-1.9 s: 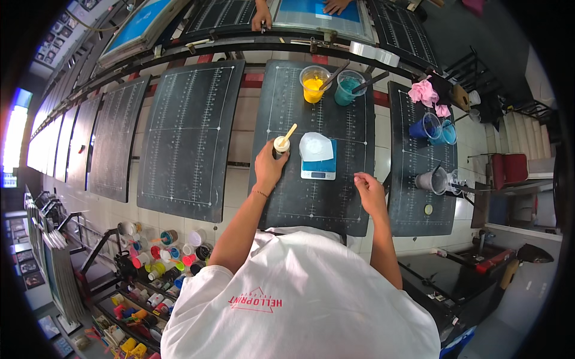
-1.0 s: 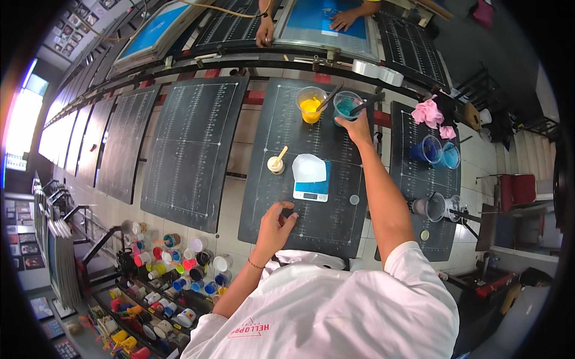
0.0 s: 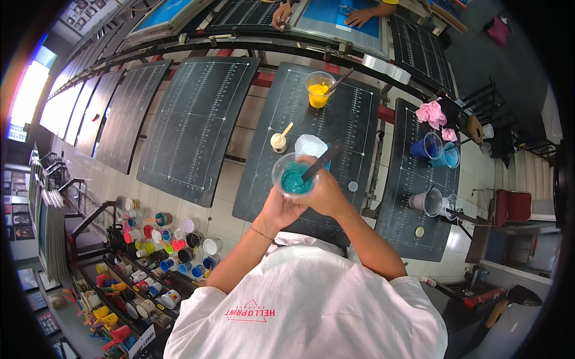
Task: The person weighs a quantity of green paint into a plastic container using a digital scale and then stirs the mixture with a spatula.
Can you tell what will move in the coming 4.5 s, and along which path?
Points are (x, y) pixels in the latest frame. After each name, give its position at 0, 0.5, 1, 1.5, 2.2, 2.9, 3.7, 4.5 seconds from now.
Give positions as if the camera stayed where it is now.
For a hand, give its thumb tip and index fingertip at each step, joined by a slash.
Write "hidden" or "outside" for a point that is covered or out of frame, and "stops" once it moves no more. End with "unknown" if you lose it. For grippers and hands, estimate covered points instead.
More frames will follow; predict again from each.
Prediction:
clear plastic cup of teal-green paint: (296, 177) (257, 197) (263, 196) (268, 192) (271, 182) (312, 158) (322, 148) (324, 147)
dark mixing spatula: (321, 163) (269, 174) (279, 176) (286, 173) (291, 164) (326, 136) (327, 142) (332, 138)
white weighing paper: (310, 146) (310, 151) (312, 154) (318, 148) (325, 152) (361, 142) (340, 130) (354, 115)
left hand: (285, 172)/(305, 173) (245, 191)/(273, 190) (250, 191)/(275, 189) (253, 183)/(276, 182) (261, 175)/(278, 177) (295, 157)/(313, 165) (306, 146)/(325, 151) (306, 147)/(323, 154)
right hand: (288, 200)/(298, 160) (314, 139)/(307, 131) (313, 139)/(307, 136) (329, 136)/(328, 133) (338, 143)/(336, 142) (380, 132)/(378, 131) (362, 116)/(362, 113) (379, 107)/(380, 103)

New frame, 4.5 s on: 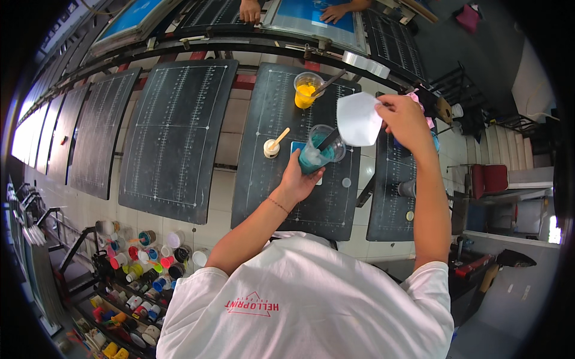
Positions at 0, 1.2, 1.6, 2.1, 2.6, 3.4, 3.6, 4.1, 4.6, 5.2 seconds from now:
clear plastic cup of teal-green paint: (321, 149) (315, 177) (328, 175) (331, 165) (335, 171) (334, 177) (337, 179) (339, 174) stops
dark mixing spatula: (329, 140) (350, 164) (355, 185) (369, 168) (371, 175) (367, 184) (367, 188) (375, 176) (380, 173) (379, 182)
white weighing paper: (358, 119) (327, 110) stops
left hand: (298, 149)/(315, 155) (294, 158)/(318, 162) (311, 159)/(329, 160) (312, 147)/(332, 151) (321, 153)/(341, 155) (328, 161)/(347, 164) (330, 164)/(348, 166) (329, 158)/(348, 162) (329, 156)/(345, 157) (321, 151)/(341, 153)
right hand: (377, 109)/(376, 104) (351, 177)/(347, 157) (355, 193)/(353, 185) (365, 173)/(366, 165) (365, 176)/(367, 171) (362, 182)/(363, 178) (360, 189)/(362, 185) (365, 181)/(367, 177) (371, 177)/(373, 172) (372, 185)/(375, 179)

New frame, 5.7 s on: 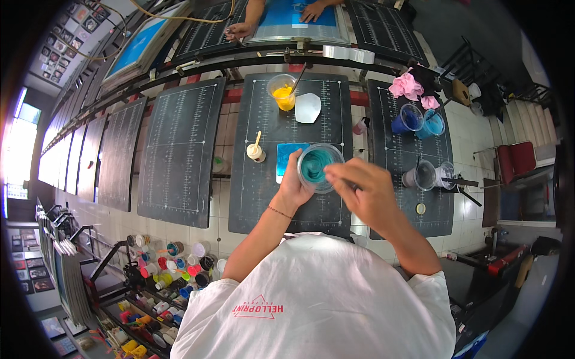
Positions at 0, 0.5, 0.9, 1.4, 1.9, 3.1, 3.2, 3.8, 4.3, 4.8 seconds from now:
dark mixing spatula: (336, 178) (333, 187) (344, 169) (342, 163) (343, 174) (337, 180) (338, 171) (341, 163) stops
right hand: (333, 177)/(335, 170) (329, 182)/(330, 176) (335, 174)/(335, 168) (338, 164)/(340, 159) (337, 177)/(337, 171) (328, 178)/(330, 171) (328, 176)/(331, 169) (330, 166)/(332, 161) stops

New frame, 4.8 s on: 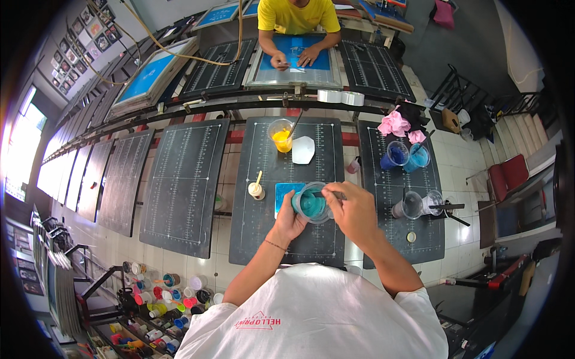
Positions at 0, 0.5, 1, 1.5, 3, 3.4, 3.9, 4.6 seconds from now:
dark mixing spatula: (330, 195) (330, 195) (328, 197) (326, 204) (328, 208) (329, 195) stops

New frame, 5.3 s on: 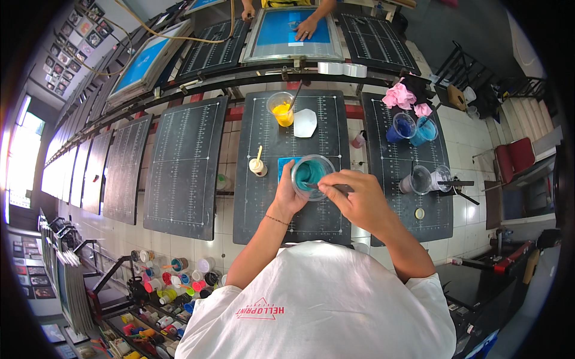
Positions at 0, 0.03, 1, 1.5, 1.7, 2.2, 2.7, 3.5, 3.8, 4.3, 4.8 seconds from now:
clear plastic cup of teal-green paint: (312, 177) (311, 176) (308, 178) (313, 183) (314, 177) (317, 176) (316, 178) (312, 176) (307, 181) (300, 179) (299, 173)
dark mixing spatula: (328, 187) (331, 183) (336, 181) (336, 192) (328, 196) (336, 184) (333, 176) (331, 175) (320, 182) (305, 174) (304, 167)
left hand: (292, 160)/(312, 158) (291, 160)/(312, 158) (293, 163)/(313, 161) (303, 168)/(324, 172) (300, 161)/(323, 164) (300, 160)/(322, 162) (297, 161)/(317, 164) (291, 164)/(311, 166) (286, 167)/(304, 171) (278, 164)/(298, 166) (279, 158)/(297, 160)
right hand: (327, 183)/(329, 177) (328, 181)/(329, 176) (334, 188)/(335, 180) (332, 200)/(328, 192) (327, 199)/(329, 193) (329, 191)/(330, 184) (324, 185)/(326, 176) (321, 184)/(322, 180) (312, 185)/(313, 180) (298, 178)/(299, 173) (299, 167)/(303, 163)

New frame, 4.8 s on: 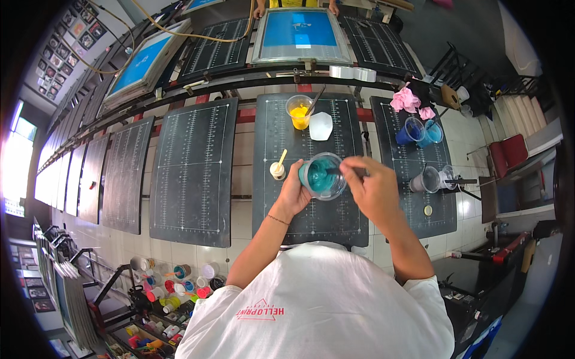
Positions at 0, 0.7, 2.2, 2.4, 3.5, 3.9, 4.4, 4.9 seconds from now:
clear plastic cup of teal-green paint: (323, 176) (319, 174) (322, 177) (323, 196) (326, 188) (326, 169) (326, 176) (327, 180)
dark mixing spatula: (344, 171) (344, 172) (337, 195) (344, 206) (341, 193) (345, 195) (348, 174) (344, 174)
left hand: (302, 161)/(320, 163) (299, 159)/(318, 162) (308, 165)/(330, 173) (319, 171)/(337, 178) (311, 165)/(335, 172) (294, 153)/(312, 153) (304, 160)/(328, 165) (306, 160)/(324, 164)
right hand: (340, 172)/(342, 167) (340, 179)/(342, 174) (354, 208)/(342, 201) (351, 206)/(334, 200) (347, 201)/(345, 195) (343, 194)/(347, 192) (345, 185)/(347, 181) (339, 183)/(345, 180)

